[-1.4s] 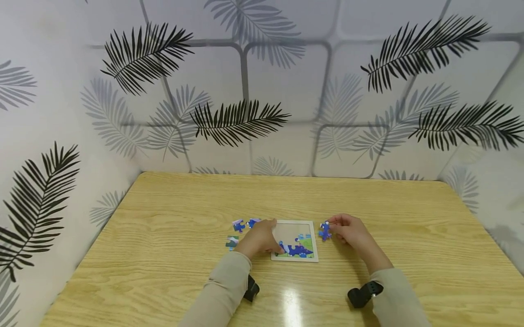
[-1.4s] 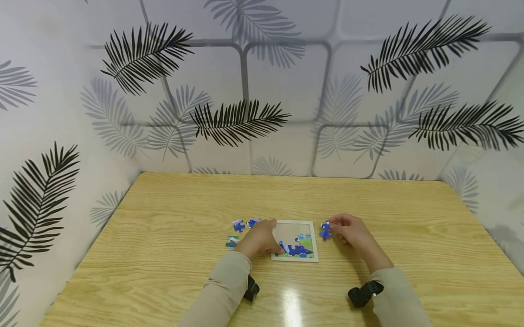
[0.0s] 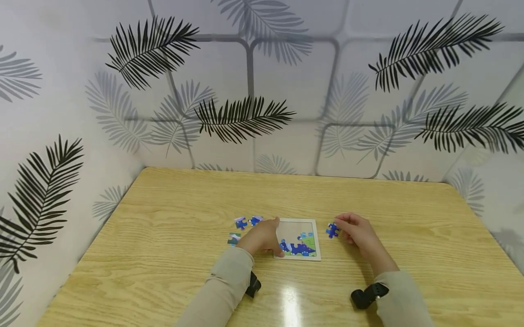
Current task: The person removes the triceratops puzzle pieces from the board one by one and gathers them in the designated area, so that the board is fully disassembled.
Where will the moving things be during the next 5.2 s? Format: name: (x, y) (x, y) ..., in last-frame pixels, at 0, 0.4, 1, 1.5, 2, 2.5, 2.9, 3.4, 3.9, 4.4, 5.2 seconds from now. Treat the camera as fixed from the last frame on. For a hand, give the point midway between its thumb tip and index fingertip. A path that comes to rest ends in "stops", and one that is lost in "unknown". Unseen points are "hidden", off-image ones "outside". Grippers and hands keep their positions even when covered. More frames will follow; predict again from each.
light blue and green puzzle piece: (307, 238) (307, 238) (306, 236) (305, 237) (306, 237) (307, 236) (306, 235) (312, 232) (331, 231) (348, 232) (347, 232)
right hand: (330, 214) (316, 223) (302, 229) (302, 231) (302, 232) (302, 231) (304, 228) (311, 223) (328, 223) (343, 223) (345, 221)

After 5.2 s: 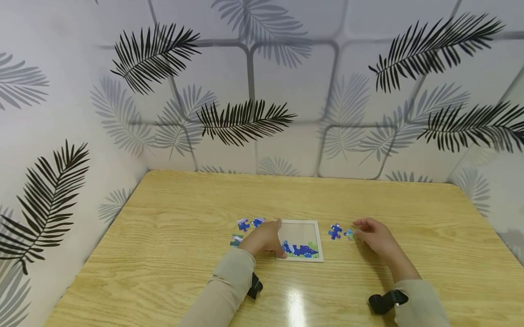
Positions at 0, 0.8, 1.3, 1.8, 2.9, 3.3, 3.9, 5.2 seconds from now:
blue and green corner puzzle piece: (287, 249) (287, 249) (287, 249) (287, 249) (288, 248) (288, 246) (289, 246) (333, 247)
right hand: (348, 223) (346, 222) (308, 230) (291, 237) (287, 241) (287, 239) (289, 235) (332, 235)

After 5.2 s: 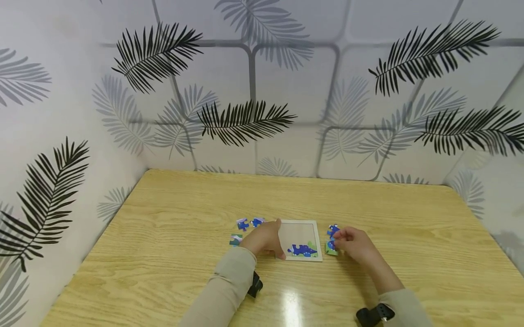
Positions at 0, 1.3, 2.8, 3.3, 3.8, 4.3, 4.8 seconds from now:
dark blue edge puzzle piece: (297, 251) (297, 251) (296, 251) (295, 252) (310, 248) (348, 249) (353, 253)
right hand: (330, 235) (314, 236) (299, 244) (300, 243) (313, 237) (345, 238) (351, 241)

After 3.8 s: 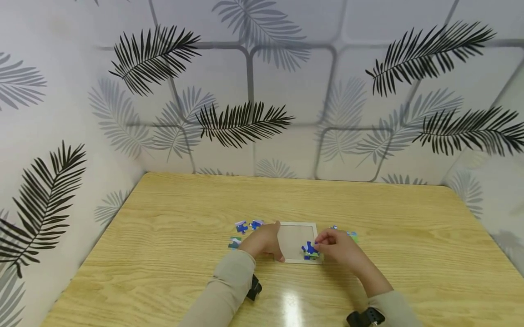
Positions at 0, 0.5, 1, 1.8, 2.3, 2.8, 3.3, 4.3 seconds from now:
dark blue edge puzzle piece: (309, 249) (347, 250) (353, 254) stops
right hand: (312, 238) (345, 239) (351, 242) (348, 239) (321, 240) (307, 244) (306, 244) (308, 240)

